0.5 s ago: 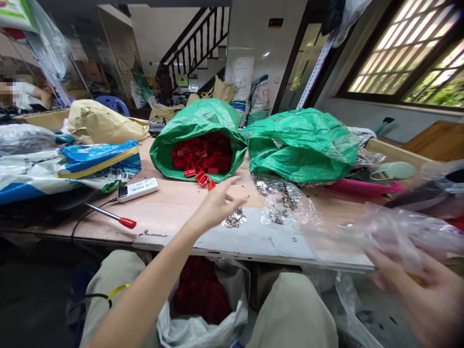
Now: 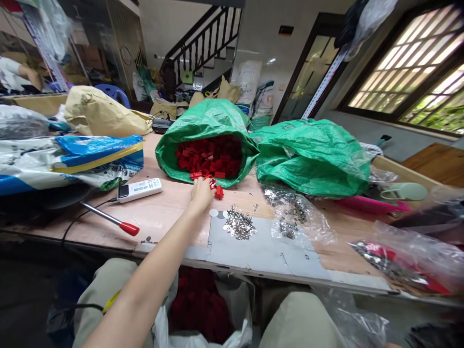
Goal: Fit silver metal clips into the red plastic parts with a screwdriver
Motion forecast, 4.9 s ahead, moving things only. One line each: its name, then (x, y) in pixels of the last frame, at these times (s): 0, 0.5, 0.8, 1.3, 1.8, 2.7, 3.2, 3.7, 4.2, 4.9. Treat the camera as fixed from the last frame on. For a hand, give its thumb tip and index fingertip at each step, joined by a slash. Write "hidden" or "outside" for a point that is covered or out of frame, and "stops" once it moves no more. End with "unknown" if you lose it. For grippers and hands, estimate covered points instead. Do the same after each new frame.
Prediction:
clear plastic bag: hidden (333, 312) outside outside hidden hidden hidden hidden hidden hidden
red plastic part: (211, 183) (212, 189) (223, 210) (225, 205) (214, 203) (218, 208) (211, 210) (219, 217) (217, 221) (219, 236)
small yellow-handled screwdriver: hidden hidden hidden hidden hidden (247, 207) (248, 206) (236, 210) (231, 211) (236, 237)
left hand: (215, 190)/(212, 182) (214, 197)/(212, 196) (222, 219)/(220, 215) (227, 210)/(223, 208) (218, 206)/(213, 199) (217, 201)/(221, 202) (213, 201)/(214, 207) (219, 211)/(220, 209) (220, 213)/(221, 215) (223, 243)/(224, 236)

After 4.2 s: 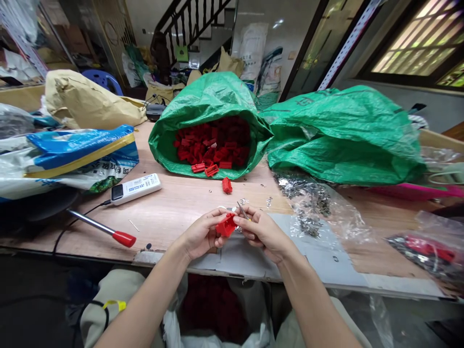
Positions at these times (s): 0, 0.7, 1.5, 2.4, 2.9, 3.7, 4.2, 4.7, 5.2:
red plastic part: (227, 225) (230, 242) (228, 251) (232, 254) (233, 254) (234, 254) (233, 255) (233, 254) (217, 229)
small yellow-handled screwdriver: (243, 213) (251, 244) (246, 254) (246, 253) (245, 252) (246, 250) (246, 248) (245, 248) hidden
left hand: (230, 215)/(231, 217) (235, 251)/(235, 242) (239, 263)/(242, 243) (238, 261)/(243, 243) (238, 261)/(245, 245) (237, 260)/(246, 248) (236, 260)/(245, 248) (238, 261)/(245, 244) (216, 216)/(220, 234)
right hand: (232, 215)/(235, 214) (235, 244)/(237, 237) (247, 254)/(247, 267) (247, 252)/(254, 270) (245, 255)/(258, 272) (243, 250)/(250, 266) (242, 251)/(252, 268) (243, 252)/(258, 269) (233, 243)/(222, 222)

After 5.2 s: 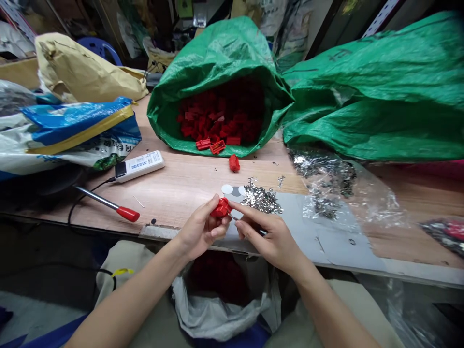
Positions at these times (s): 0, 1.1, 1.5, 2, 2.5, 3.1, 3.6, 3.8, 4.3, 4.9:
red plastic part: (221, 208) (224, 220) (232, 228) (233, 212) (228, 215) (228, 217) (228, 215) (228, 215) (229, 218) (234, 268)
small yellow-handled screwdriver: hidden (308, 177) (291, 183) (291, 185) (258, 206) (244, 205) (251, 205) (254, 207) (251, 209) (266, 195)
left hand: (220, 194)/(225, 212) (231, 218)/(221, 214) (237, 233)/(238, 223) (238, 223)/(235, 208) (233, 219)/(231, 213) (231, 221)/(230, 215) (233, 219)/(229, 211) (233, 219)/(229, 211) (234, 223)/(228, 215) (239, 282)/(236, 262)
right hand: (238, 223)/(227, 201) (289, 178)/(291, 165) (284, 185)/(283, 183) (283, 184)/(280, 184) (236, 205)/(239, 200) (230, 210)/(231, 204) (237, 203)/(242, 215) (237, 204)/(241, 216) (235, 208)/(239, 217) (253, 198)/(250, 197)

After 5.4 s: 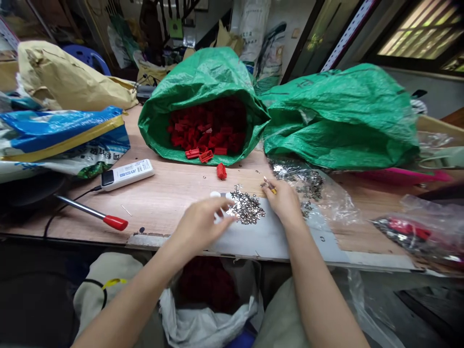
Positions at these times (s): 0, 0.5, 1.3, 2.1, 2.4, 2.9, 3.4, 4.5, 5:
red plastic part: (221, 172) (221, 173) (219, 202) (219, 207) (220, 205) (219, 205) (222, 208) (224, 225) (225, 225)
small yellow-handled screwdriver: (270, 187) (271, 187) (246, 196) (237, 202) (240, 199) (238, 198) (254, 193) (273, 188) (272, 189)
left hand: (234, 220)/(236, 208) (226, 180)/(223, 166) (222, 207)/(226, 195) (222, 206)/(228, 200) (220, 206)/(227, 198) (222, 205)/(225, 197) (226, 215)/(229, 205) (229, 232)/(232, 223) (229, 232)/(231, 222)
right hand: (266, 187)/(264, 182) (268, 188)/(265, 188) (230, 196)/(232, 193) (225, 204)/(227, 201) (229, 198)/(232, 207) (226, 196)/(230, 206) (241, 191)/(241, 195) (266, 190)/(266, 192) (266, 189)/(266, 191)

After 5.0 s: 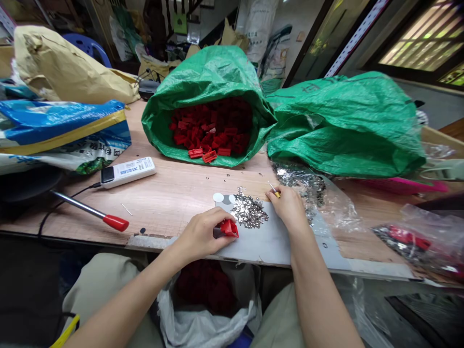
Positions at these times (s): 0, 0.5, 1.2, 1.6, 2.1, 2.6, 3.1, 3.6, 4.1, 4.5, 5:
red plastic part: (229, 228) (222, 213) (221, 214) (222, 215) (226, 219) (227, 218) (227, 220) (228, 231) (230, 235) stops
small yellow-handled screwdriver: (276, 192) (265, 197) (246, 204) (244, 206) (241, 204) (245, 207) (249, 211) (248, 225) (250, 239) stops
left hand: (233, 236)/(236, 226) (225, 217)/(230, 202) (226, 215)/(227, 204) (226, 216)/(228, 206) (225, 218)/(233, 209) (226, 219)/(233, 207) (225, 219)/(234, 210) (234, 239)/(241, 224) (232, 242)/(243, 230) stops
right hand: (269, 193)/(269, 194) (251, 196)/(252, 190) (230, 201)/(231, 192) (230, 203)/(231, 193) (232, 208)/(228, 202) (238, 208)/(233, 210) (234, 210)/(235, 212) (234, 229)/(236, 230) (249, 239)/(244, 246) (249, 240)/(239, 238) (247, 241)/(242, 246)

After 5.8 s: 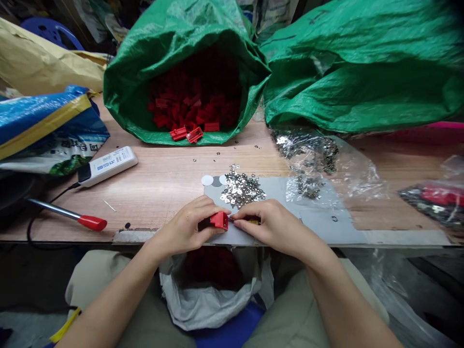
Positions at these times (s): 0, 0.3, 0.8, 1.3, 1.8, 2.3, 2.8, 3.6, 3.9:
red plastic part: (220, 220) (219, 221) (219, 222) (220, 221) (196, 194) (191, 192) hidden hidden hidden
red plastic part: (194, 135) (194, 135) (194, 135) (194, 135) (194, 135) (194, 135) (194, 135) (195, 126) (227, 178)
left hand: (223, 227)/(235, 215) (222, 228)/(235, 215) (224, 228)/(233, 218) (223, 230)/(235, 219) (193, 187)/(200, 197) (192, 174)/(195, 194) (237, 301)/(216, 267) (201, 133)/(195, 122) (235, 183)/(228, 162)
right hand: (238, 222)/(232, 226) (238, 221)/(235, 228) (239, 221)/(237, 232) (238, 222)/(233, 230) (217, 208)/(207, 185) (200, 203)/(188, 194) (236, 169)/(234, 159) (371, 155)/(361, 153) (321, 201)/(321, 202)

